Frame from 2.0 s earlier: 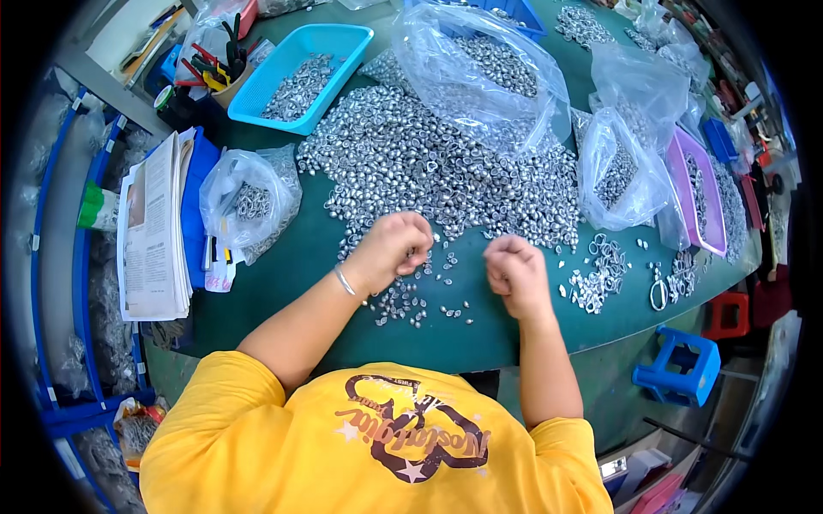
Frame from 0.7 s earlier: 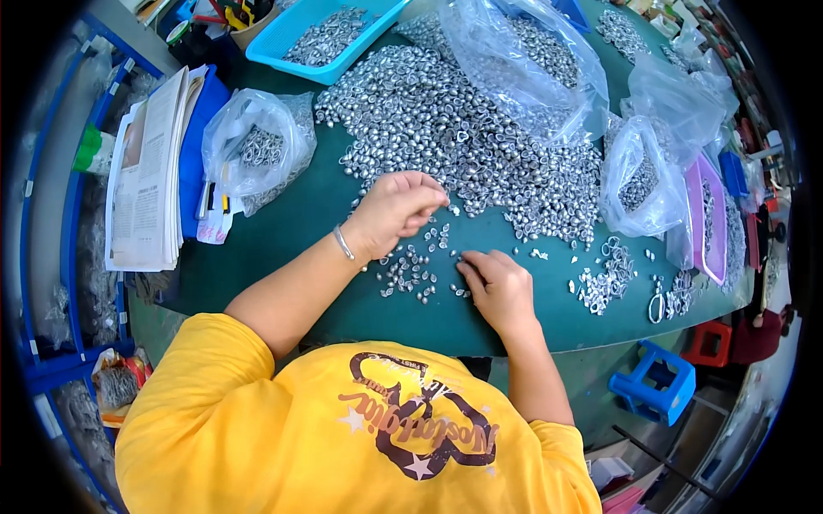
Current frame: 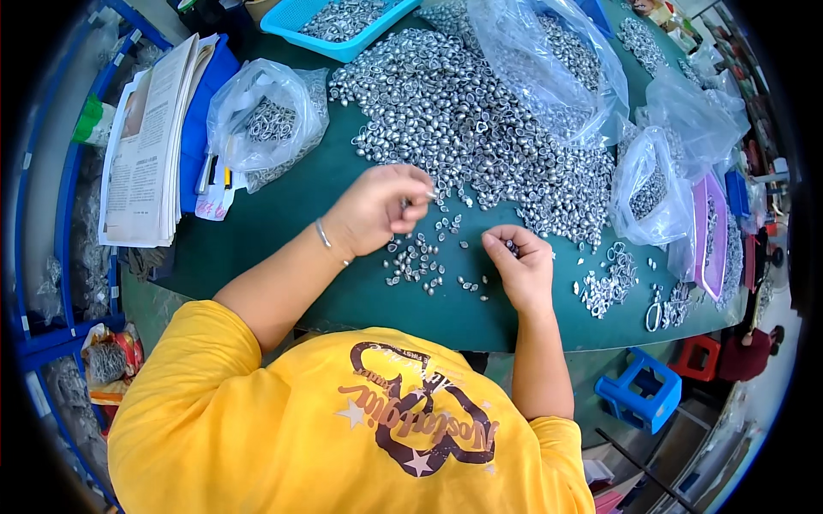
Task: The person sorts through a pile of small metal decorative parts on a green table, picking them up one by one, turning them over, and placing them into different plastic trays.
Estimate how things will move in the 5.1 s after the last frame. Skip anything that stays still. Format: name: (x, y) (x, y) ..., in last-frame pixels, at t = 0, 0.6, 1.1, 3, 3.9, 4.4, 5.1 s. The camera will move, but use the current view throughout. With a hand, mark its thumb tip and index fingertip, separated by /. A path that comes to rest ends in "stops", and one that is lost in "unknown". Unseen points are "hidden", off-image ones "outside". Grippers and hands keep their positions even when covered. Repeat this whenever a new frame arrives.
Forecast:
handful of small silver metal parts: (406, 203) hidden hidden hidden hidden (396, 191) (390, 223)
handful of small silver metal parts: (512, 247) hidden hidden hidden (509, 204) (509, 229) hidden
left hand: (426, 186)/(431, 186) (442, 226)/(439, 221) (447, 219)/(444, 214) (441, 199)/(436, 199) (441, 193)/(440, 188) (420, 169)/(423, 175) (417, 205)/(425, 211)
right hand: (486, 238)/(485, 236) (463, 237)/(463, 230) (471, 223)/(471, 217) (478, 194)/(477, 194) (491, 190)/(484, 189) (490, 210)/(481, 217) (449, 255)/(448, 245)

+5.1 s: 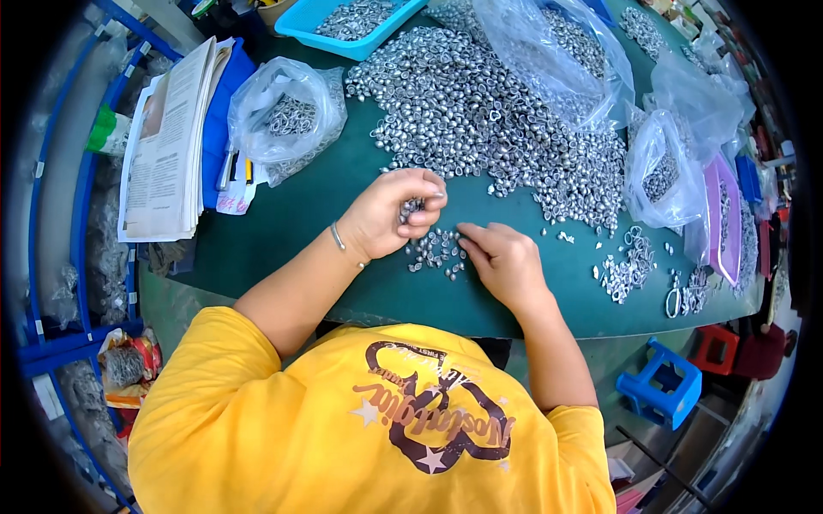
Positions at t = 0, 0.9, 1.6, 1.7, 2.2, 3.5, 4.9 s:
handful of small silver metal parts: (410, 209) (398, 228) (448, 247) (466, 242) (467, 251) hidden hidden
handful of small silver metal parts: hidden (535, 275) hidden hidden hidden (609, 215) hidden
left hand: (436, 191)/(444, 197) (439, 205)/(437, 211) (485, 238)/(483, 241) (489, 262)/(491, 258) (503, 243)/(496, 250) (482, 194)/(493, 159) (412, 226)/(412, 214)
right hand: (469, 242)/(468, 232) (514, 249)/(509, 255) (505, 286)/(511, 278) (506, 286)/(512, 278) (511, 264)/(512, 259) (634, 198)/(625, 201) (540, 233)/(526, 207)

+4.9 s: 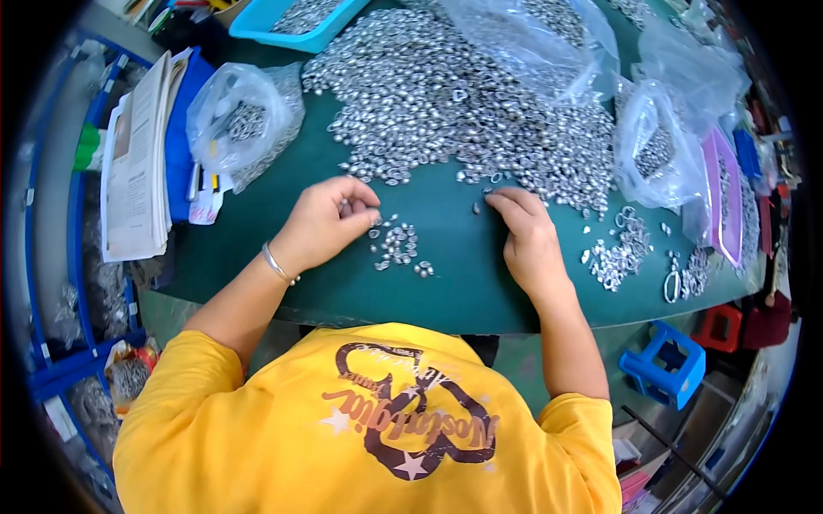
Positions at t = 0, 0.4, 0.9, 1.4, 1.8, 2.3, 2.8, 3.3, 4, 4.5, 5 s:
handful of small silver metal parts: (346, 207) (390, 221) (409, 214) hidden hidden hidden hidden hidden hidden hidden (360, 213)
left hand: (377, 221)/(377, 208) (407, 228)/(405, 217) (422, 220)/(422, 215) (392, 225)/(393, 219) (384, 222)/(384, 216) (390, 214)/(390, 206) (399, 215)/(395, 206) (382, 196)/(376, 193) (385, 197)/(389, 194) (404, 212)/(408, 202) (384, 225)/(389, 211)
right hand: (518, 218)/(500, 191) (457, 250)/(457, 247) (447, 232)/(446, 229) (440, 240)/(439, 235) (430, 241)/(429, 236) (436, 232)/(437, 223) (435, 231)/(439, 226) (442, 217)/(440, 220) (441, 214)/(436, 214) (450, 218)/(442, 222) (440, 215)/(436, 218)

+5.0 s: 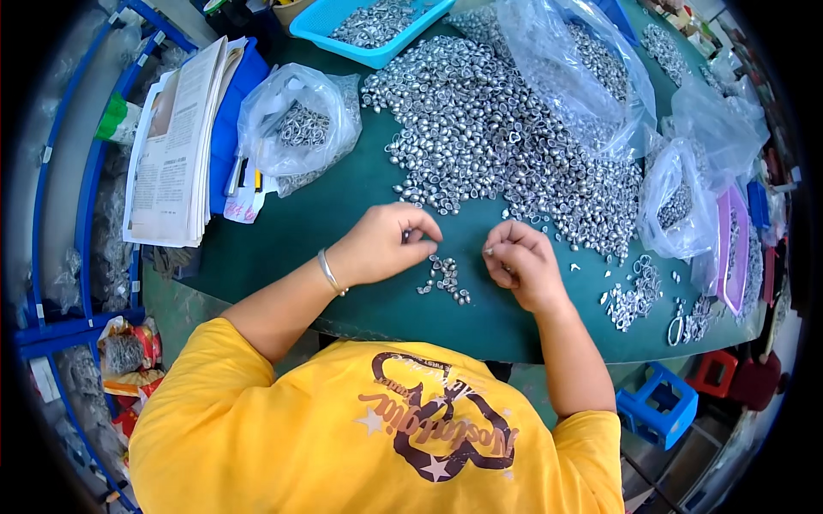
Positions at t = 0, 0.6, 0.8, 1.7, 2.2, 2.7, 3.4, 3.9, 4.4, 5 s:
left hand: (429, 250)/(436, 237) (431, 260)/(432, 253) (436, 262)/(438, 252) (439, 260)/(444, 254) (435, 275)/(437, 265) (439, 266)/(443, 260) (437, 268)/(436, 263) (443, 273)/(441, 269) (446, 280)/(447, 272) (450, 279)/(453, 271)
right hand: (485, 248)/(480, 250) (471, 261)/(465, 255) (465, 266)/(457, 259) (489, 264)/(483, 262) (473, 276)/(474, 271) (477, 275)/(473, 271) (465, 278)/(464, 272) (478, 274)/(477, 272) (472, 294)/(472, 288) (476, 307)/(475, 299)

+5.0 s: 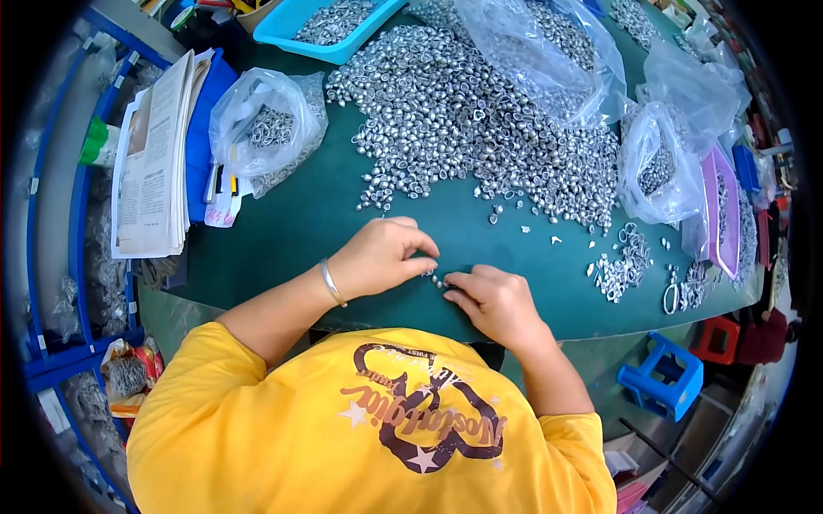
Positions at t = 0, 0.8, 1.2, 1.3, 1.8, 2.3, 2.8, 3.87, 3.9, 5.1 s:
handful of small silver metal parts: hidden (374, 227) (378, 227) (379, 228) hidden hidden hidden (397, 244) (397, 244) hidden
handful of small silver metal parts: hidden (554, 215) (554, 214) hidden hidden hidden hidden hidden hidden (470, 241)
left hand: (428, 263)/(431, 255) (408, 230)/(410, 231) (409, 232)/(412, 230) (411, 231)/(413, 230) (473, 197)/(473, 193) (486, 179)/(488, 177) (435, 241)/(439, 234) (422, 260)/(421, 253) (421, 254)/(420, 251) (401, 277)/(398, 268)
right hand: (457, 289)/(456, 281) (543, 196)/(535, 198) (540, 189)/(537, 189) (523, 191)/(520, 192) (523, 193)/(518, 195) (503, 194)/(506, 189) (495, 208)/(499, 202) (437, 279)/(438, 271) (436, 277)/(438, 269) (455, 206)/(449, 216)

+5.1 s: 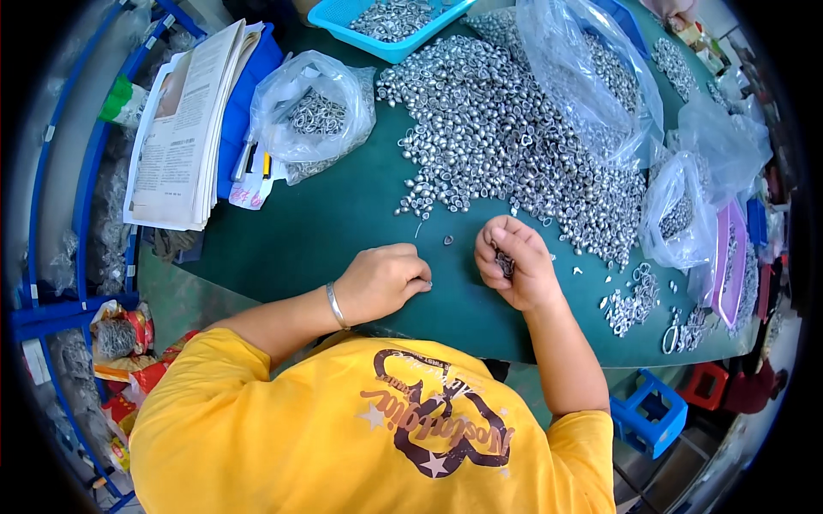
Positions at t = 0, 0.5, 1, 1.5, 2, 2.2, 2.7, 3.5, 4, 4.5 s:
handful of small silver metal parts: (504, 262) hidden hidden hidden hidden hidden hidden hidden (480, 209) hidden
left hand: (428, 286)/(427, 277) (394, 216)/(393, 207) (399, 197)/(400, 196) (411, 212)/(408, 206) (416, 215)/(413, 210) (416, 217)/(412, 214) (411, 219)/(408, 215) (413, 200)/(413, 196) (417, 212)/(416, 204) (415, 208)/(418, 199)
right hand: (495, 227)/(488, 235) (439, 220)/(437, 217) (429, 207)/(431, 201) (432, 217)/(438, 214) (450, 218)/(453, 211) (461, 209)/(462, 210) (441, 225)/(445, 223) (435, 210)/(436, 204) (449, 207)/(449, 206) (443, 206)/(446, 200)

